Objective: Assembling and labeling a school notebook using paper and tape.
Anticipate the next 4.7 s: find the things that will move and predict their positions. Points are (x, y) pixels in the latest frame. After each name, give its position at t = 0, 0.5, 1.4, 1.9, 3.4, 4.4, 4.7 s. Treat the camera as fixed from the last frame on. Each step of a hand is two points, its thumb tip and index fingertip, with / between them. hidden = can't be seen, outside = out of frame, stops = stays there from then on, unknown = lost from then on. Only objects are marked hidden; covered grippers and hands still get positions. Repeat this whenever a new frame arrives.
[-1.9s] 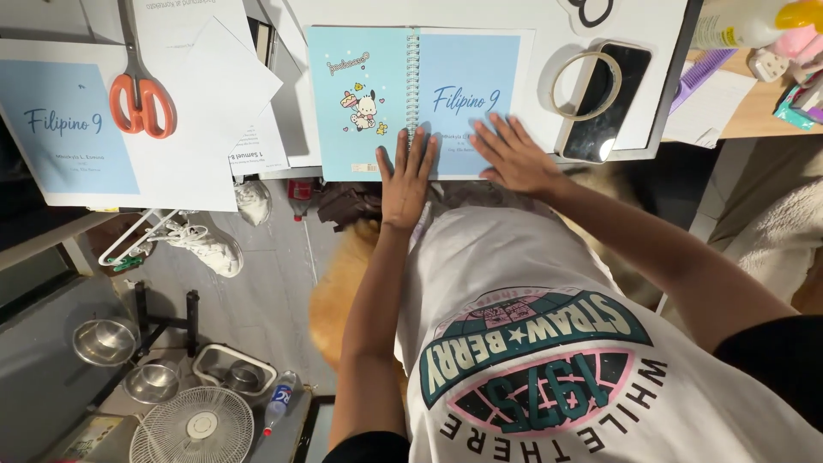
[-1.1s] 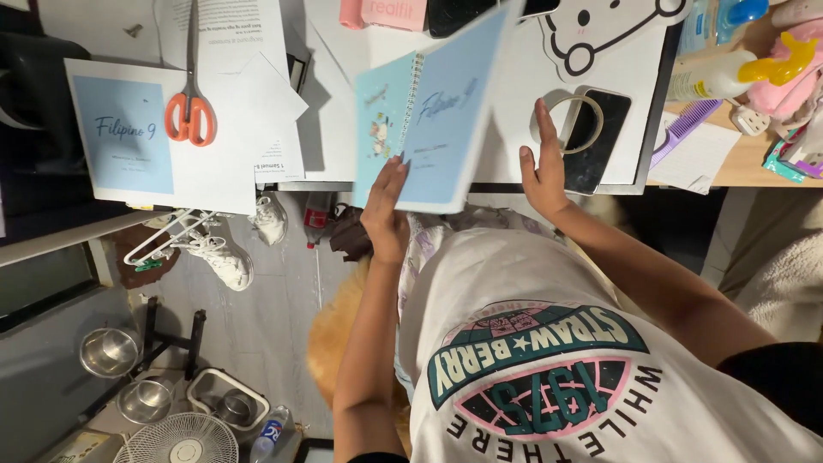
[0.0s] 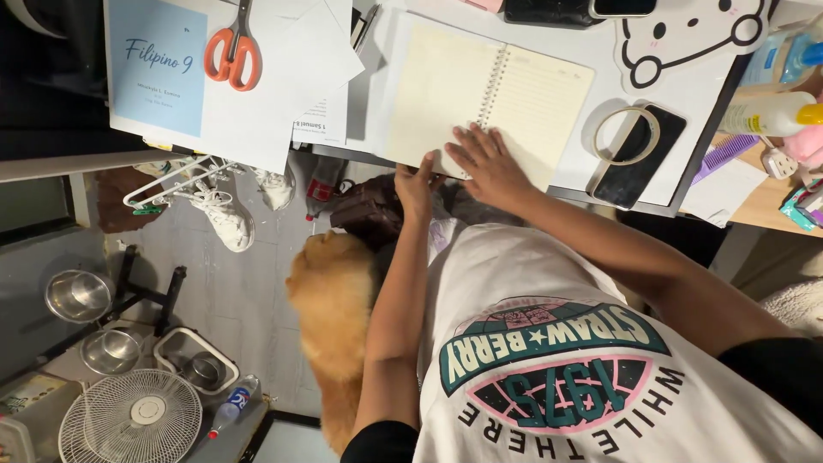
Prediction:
left hand: (427, 152)/(418, 148) (401, 130)/(388, 132) (425, 46)/(419, 21) (432, 64)/(426, 20) (423, 87)/(415, 59) (408, 128)/(381, 103) (411, 138)/(388, 111)
right hand: (461, 186)/(448, 143) (429, 145)/(423, 100) (438, 84)/(435, 12) (444, 74)/(447, 9) (440, 83)/(429, 18) (428, 91)/(409, 33) (423, 88)/(410, 35)

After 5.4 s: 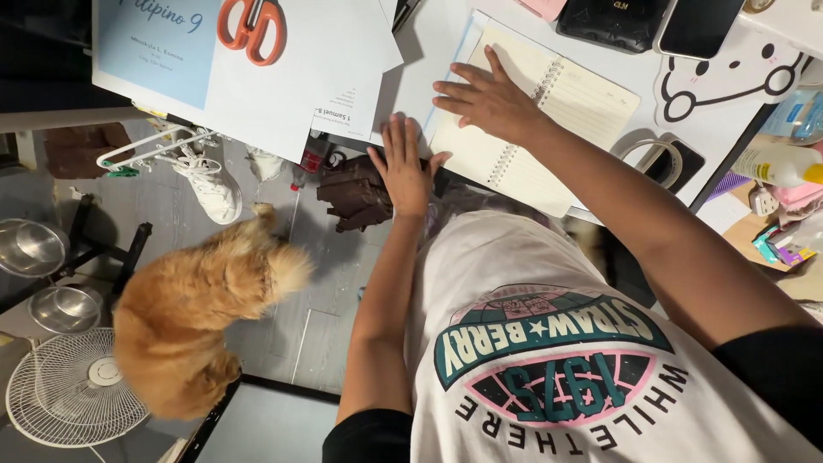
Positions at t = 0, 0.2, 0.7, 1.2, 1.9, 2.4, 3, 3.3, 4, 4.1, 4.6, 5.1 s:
left hand: (449, 154)/(409, 118) (444, 157)/(421, 134) (429, 159)/(425, 133) (438, 133)/(384, 97) (437, 161)/(416, 124) (421, 187)/(411, 161) (430, 165)/(413, 157) (436, 169)/(420, 156) (433, 159)/(416, 149) (432, 159)/(416, 149) (431, 159)/(416, 149) (429, 157)/(426, 148)
right hand: (461, 128)/(434, 101) (461, 127)/(437, 103) (469, 118)/(429, 124) (457, 128)/(435, 100) (459, 121)/(454, 33) (460, 118)/(459, 25) (458, 146)/(419, 117) (455, 144)/(436, 129) (445, 155)/(428, 143) (446, 152)/(427, 144) (439, 157)/(433, 151) (432, 143)/(427, 140)

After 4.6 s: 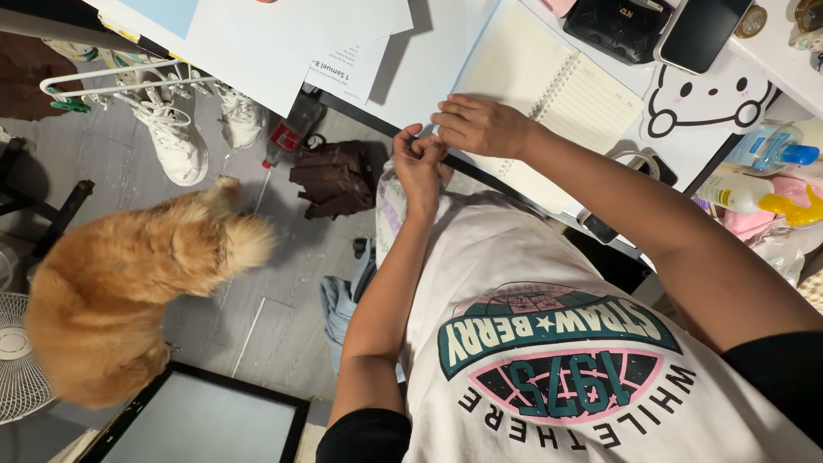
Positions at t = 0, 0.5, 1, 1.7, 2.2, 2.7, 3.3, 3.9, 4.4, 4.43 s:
left hand: (435, 139)/(421, 128) (433, 139)/(430, 129) (426, 128)/(423, 120) (426, 118)/(421, 116) (427, 119)/(422, 117) (432, 132)/(435, 121) (438, 154)/(440, 137) (462, 126)/(470, 81) (437, 176)/(442, 135) (437, 176)/(442, 135)
right hand: (446, 136)/(441, 128) (440, 122)/(436, 118) (447, 117)/(435, 105) (449, 128)/(439, 70) (448, 127)/(438, 69) (448, 127)/(439, 72) (457, 125)/(456, 69) (479, 110)/(497, 21) (471, 109)/(494, 20) (469, 105)/(493, 18)

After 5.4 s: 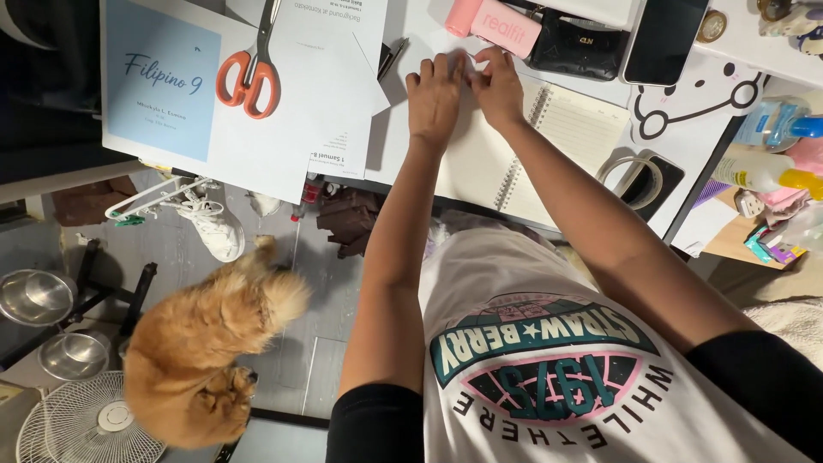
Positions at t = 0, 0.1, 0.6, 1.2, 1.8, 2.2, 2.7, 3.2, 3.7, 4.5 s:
spiral notebook with blue Filipino 9 cover: (523, 147) (524, 145) (529, 147) (529, 144) (525, 146) (527, 131) (532, 136) (532, 137) (532, 138) (543, 133)
left hand: (449, 85)/(456, 54) (451, 82)/(457, 50) (461, 73)/(458, 57) (462, 60)/(475, 46) (446, 73)/(452, 72) (444, 81)/(452, 74) (445, 88)/(453, 80) (447, 88)/(449, 82) (451, 84)/(443, 86) (447, 86)/(456, 79)
right hand: (470, 79)/(478, 61) (471, 64)/(478, 57) (474, 68)/(476, 66) (477, 65)/(473, 67) (459, 86)/(463, 83) (451, 97)/(470, 79) (450, 96)/(469, 80) (451, 94)/(468, 86) stops

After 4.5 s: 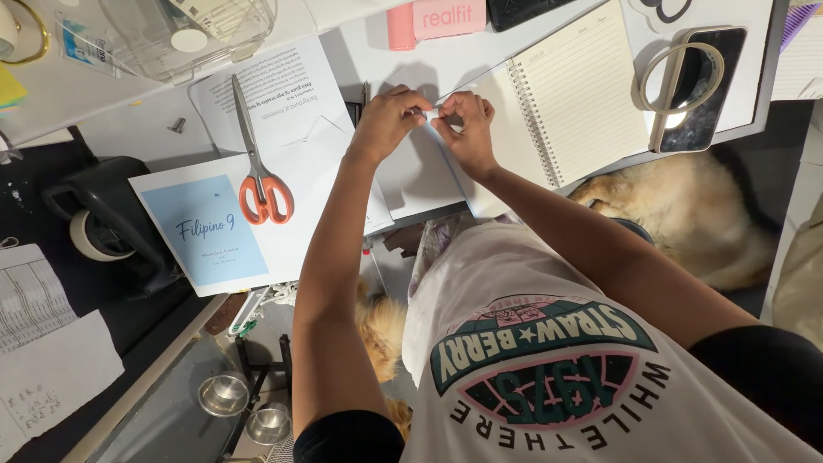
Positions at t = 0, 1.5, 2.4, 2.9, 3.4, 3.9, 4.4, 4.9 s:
left hand: (423, 120)/(428, 109) (421, 115)/(421, 108) (426, 121)/(426, 116) (423, 122)/(421, 119) (418, 113)/(422, 110) (420, 120)/(420, 116) (419, 116)/(409, 98) (410, 142)/(411, 124)
right hand: (433, 123)/(446, 107) (433, 121)/(434, 110) (433, 122)/(435, 109) (432, 124)/(437, 111) (434, 122)/(434, 116) (433, 118)/(436, 117) (439, 116)/(441, 109) (441, 96)/(445, 88)

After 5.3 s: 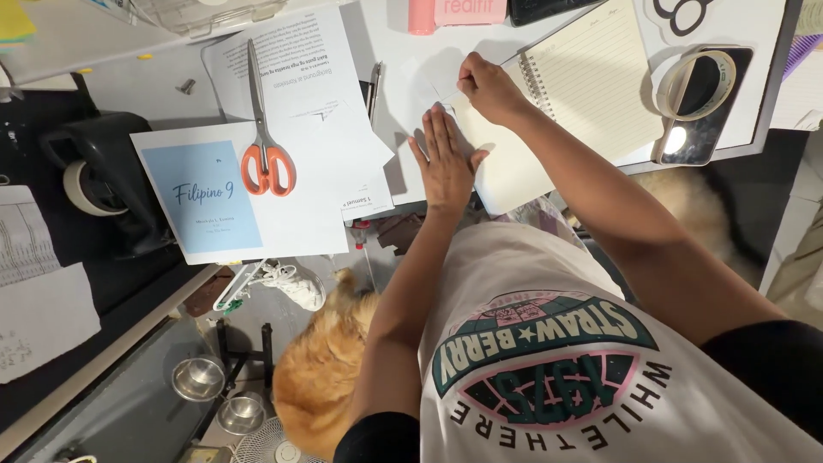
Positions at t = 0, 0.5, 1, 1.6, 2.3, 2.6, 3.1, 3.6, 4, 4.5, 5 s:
spiral notebook with blue Filipino 9 cover: (545, 113) (553, 120) (557, 115) (558, 115) (555, 120) (553, 119) (541, 117) (510, 146) (481, 160) (474, 161) (509, 159)
left hand: (487, 147)/(445, 111) (492, 160)/(459, 133) (492, 157)/(460, 130) (492, 158)/(460, 130) (463, 154)/(453, 120) (470, 179)/(464, 148) (499, 245)/(501, 230) (455, 225)/(455, 231) (526, 221)/(525, 196) (437, 206)/(420, 186) (463, 216)/(462, 203)
right hand: (458, 82)/(467, 77) (459, 106)/(457, 102) (454, 108)/(457, 104) (459, 100)/(460, 94) (460, 95)/(463, 83) (444, 120)/(458, 90) (439, 89)/(449, 80) (617, 96)/(608, 95) (605, 123)/(591, 112) (526, 168)/(516, 131) (547, 144)/(554, 93)

